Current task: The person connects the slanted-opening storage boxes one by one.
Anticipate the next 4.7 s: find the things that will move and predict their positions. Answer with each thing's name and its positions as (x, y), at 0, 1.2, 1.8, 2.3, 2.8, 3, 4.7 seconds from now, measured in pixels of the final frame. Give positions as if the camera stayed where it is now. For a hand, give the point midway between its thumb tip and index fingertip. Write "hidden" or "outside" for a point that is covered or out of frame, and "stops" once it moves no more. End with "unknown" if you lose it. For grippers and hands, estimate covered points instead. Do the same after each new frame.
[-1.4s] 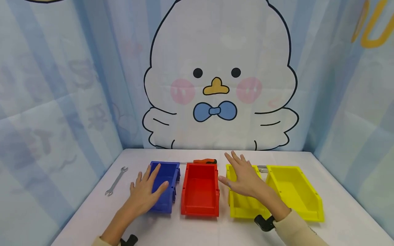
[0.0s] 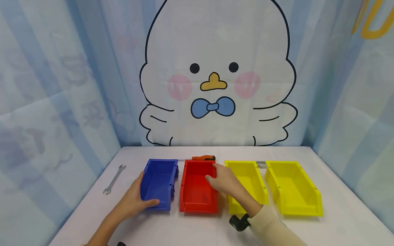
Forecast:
red storage bin: (199, 187) (197, 185) (192, 176) stops
right hand: (212, 171) (212, 169) (207, 160) (205, 158) (207, 159) (207, 159) (205, 165)

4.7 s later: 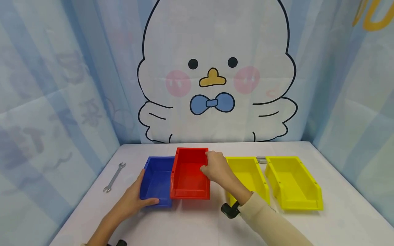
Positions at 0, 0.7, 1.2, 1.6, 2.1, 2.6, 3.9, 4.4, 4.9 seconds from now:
right hand: (205, 162) (190, 155) (179, 159) (177, 160) (176, 160) (176, 162) stops

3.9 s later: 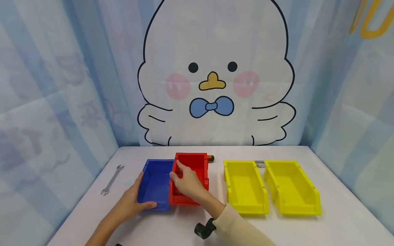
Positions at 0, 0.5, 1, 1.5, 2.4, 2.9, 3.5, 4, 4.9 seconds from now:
right hand: (175, 166) (175, 167) (175, 167) (174, 166) (174, 166) (175, 167) (174, 167) (175, 172) (180, 173)

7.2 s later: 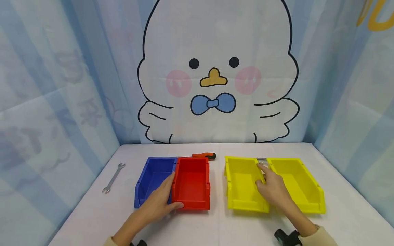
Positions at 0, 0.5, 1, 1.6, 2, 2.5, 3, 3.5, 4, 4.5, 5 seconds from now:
yellow storage bin: (246, 184) (238, 178) (231, 174) (230, 173) (229, 174) stops
right hand: (258, 172) (251, 165) (245, 162) (243, 161) (243, 162) (240, 160) (219, 161) (212, 160) (211, 161) stops

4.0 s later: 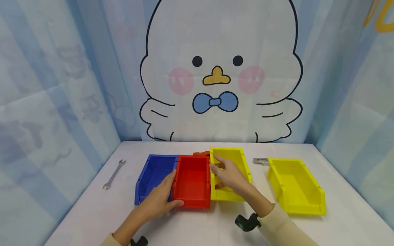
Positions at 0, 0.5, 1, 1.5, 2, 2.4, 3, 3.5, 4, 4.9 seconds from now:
yellow storage bin: (230, 174) (230, 175) (230, 177) (229, 179) (229, 180) stops
left hand: (182, 184) (182, 184) (182, 184) (182, 184) (182, 184) (182, 184) (182, 184) (182, 184) (182, 184) (213, 186)
right hand: (212, 160) (212, 161) (212, 163) (212, 166) (212, 166) (212, 166) (212, 167) (212, 168) (212, 169) (262, 166)

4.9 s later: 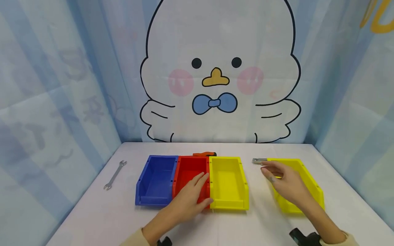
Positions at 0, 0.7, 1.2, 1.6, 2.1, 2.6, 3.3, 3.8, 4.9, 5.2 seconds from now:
yellow storage bin: (295, 185) (295, 185) (295, 186) (295, 186) (291, 185) (277, 179) (270, 174) stops
right hand: (260, 166) (309, 176) (308, 181) (310, 183) (307, 182) (294, 175) (288, 171) (285, 170) (278, 158) (260, 156)

